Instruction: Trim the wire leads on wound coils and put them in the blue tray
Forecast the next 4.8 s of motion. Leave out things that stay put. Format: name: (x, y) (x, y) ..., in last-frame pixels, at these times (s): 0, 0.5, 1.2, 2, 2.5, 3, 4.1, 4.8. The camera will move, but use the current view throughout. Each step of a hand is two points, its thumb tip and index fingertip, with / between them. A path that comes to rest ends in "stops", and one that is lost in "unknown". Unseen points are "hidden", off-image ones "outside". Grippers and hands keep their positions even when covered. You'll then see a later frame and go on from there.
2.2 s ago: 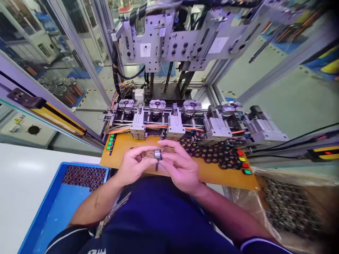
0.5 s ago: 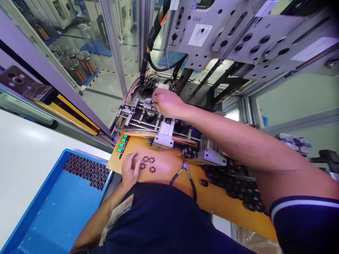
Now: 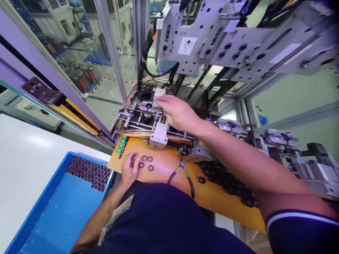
black and silver stator core: (201, 180) (206, 179) (199, 194) (192, 109) (189, 110) (188, 112) (189, 109) (189, 109)
black and silver stator core: hidden hidden hidden hidden hidden hidden (217, 206) (230, 143)
left hand: (138, 158)/(136, 153) (144, 162)/(141, 153) (196, 201)/(201, 189) (139, 158)/(136, 150) (140, 157)/(136, 149) (140, 157)/(136, 150) (217, 211)/(218, 199) (149, 169)/(143, 161)
right hand: (165, 111)/(154, 108) (206, 184)/(203, 179) (205, 203)/(202, 202) (197, 113)/(192, 114) (192, 112)/(187, 114) (199, 118)/(187, 117) (218, 213)/(219, 212) (249, 122)/(241, 123)

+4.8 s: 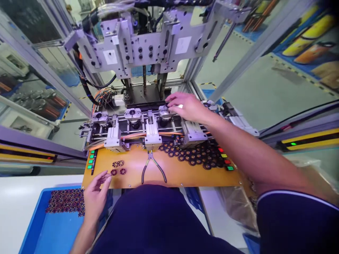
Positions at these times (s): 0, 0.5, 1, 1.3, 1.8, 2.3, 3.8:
black and silver stator core: (164, 129) (168, 106) stops
black and silver stator core: hidden hidden hidden hidden (195, 161) (171, 187) (207, 100)
left hand: (110, 178)/(108, 172) (115, 171)/(111, 168) (116, 173)/(113, 169) (121, 175)/(118, 170) (131, 174)/(129, 168) (174, 197)/(175, 180) (117, 172)/(107, 163)
right hand: (169, 109)/(166, 111) (171, 108)/(167, 110) (178, 114)/(167, 113) (181, 115)/(172, 110) (193, 165)/(190, 163) (176, 191)/(174, 192) (212, 102)/(206, 104)

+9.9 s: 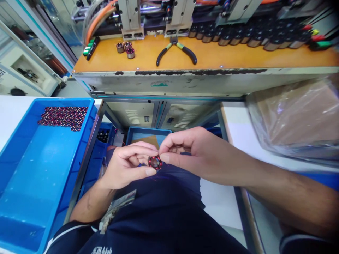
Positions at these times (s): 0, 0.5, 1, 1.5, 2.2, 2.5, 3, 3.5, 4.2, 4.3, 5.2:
red-wire wound coil: (155, 162) (149, 161) (148, 165) (150, 170) (149, 162) (152, 157) (156, 150) (160, 176) (157, 170) (158, 167) (149, 159)
left hand: (155, 174)/(159, 156) (152, 177)/(153, 152) (153, 185)/(152, 158) (151, 190)/(158, 165) (155, 184)/(155, 155) (159, 180)/(156, 146) (156, 171)/(153, 155) (150, 174)/(161, 167) (141, 172)/(159, 168) (147, 172)/(160, 166) (148, 172)/(148, 156)
right hand: (160, 157)/(164, 164) (159, 159)/(162, 169) (165, 171)/(169, 178) (161, 174)/(157, 169) (163, 162)/(158, 165) (163, 156)/(161, 162) (167, 152)/(166, 157) (166, 169)/(171, 178) (167, 166)/(167, 169) (166, 165)/(166, 167) (161, 163)/(164, 163)

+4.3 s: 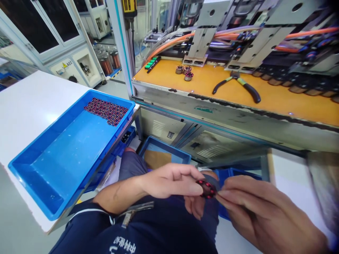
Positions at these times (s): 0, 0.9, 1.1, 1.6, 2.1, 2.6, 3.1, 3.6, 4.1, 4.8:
red-wire wound coil: (207, 188) (197, 176) (197, 177) (199, 177) (198, 171) (196, 168) (212, 175) (205, 176) (206, 177) (194, 177)
left hand: (199, 189)/(205, 188) (196, 189)/(193, 172) (193, 196)/(175, 175) (197, 186)/(198, 176) (200, 188)/(192, 169) (197, 186)/(193, 171) (187, 165)/(189, 150) (203, 188)/(215, 172) (203, 188)/(210, 173) (189, 184)/(204, 181)
right hand: (221, 190)/(215, 192) (211, 185)/(211, 187) (214, 180)/(212, 181) (213, 183)/(211, 184) (214, 176)/(212, 180) (198, 178)/(197, 178) (214, 176)/(219, 175) (214, 190)/(216, 189) (236, 185)/(240, 186) (207, 179)/(208, 190)

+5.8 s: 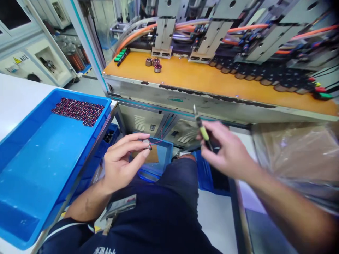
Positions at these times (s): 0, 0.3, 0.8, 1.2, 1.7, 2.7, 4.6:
red-wire wound coil: (147, 144) (152, 145) (153, 147) (153, 147) (153, 149) (156, 156) (75, 127)
green and black cutting pliers: (203, 132) (180, 177) (177, 173) (177, 174) (177, 172) (181, 179) (191, 77)
left hand: (148, 153)/(151, 147) (153, 153)/(155, 147) (152, 157)/(156, 150) (152, 157)/(158, 150) (152, 158)/(157, 152) (152, 166)/(144, 156) (81, 124)/(78, 122)
right hand: (198, 144)/(193, 123) (185, 200)/(178, 167) (182, 194)/(174, 162) (180, 194)/(175, 164) (180, 190)/(170, 161) (187, 199)/(171, 165) (187, 80)/(196, 75)

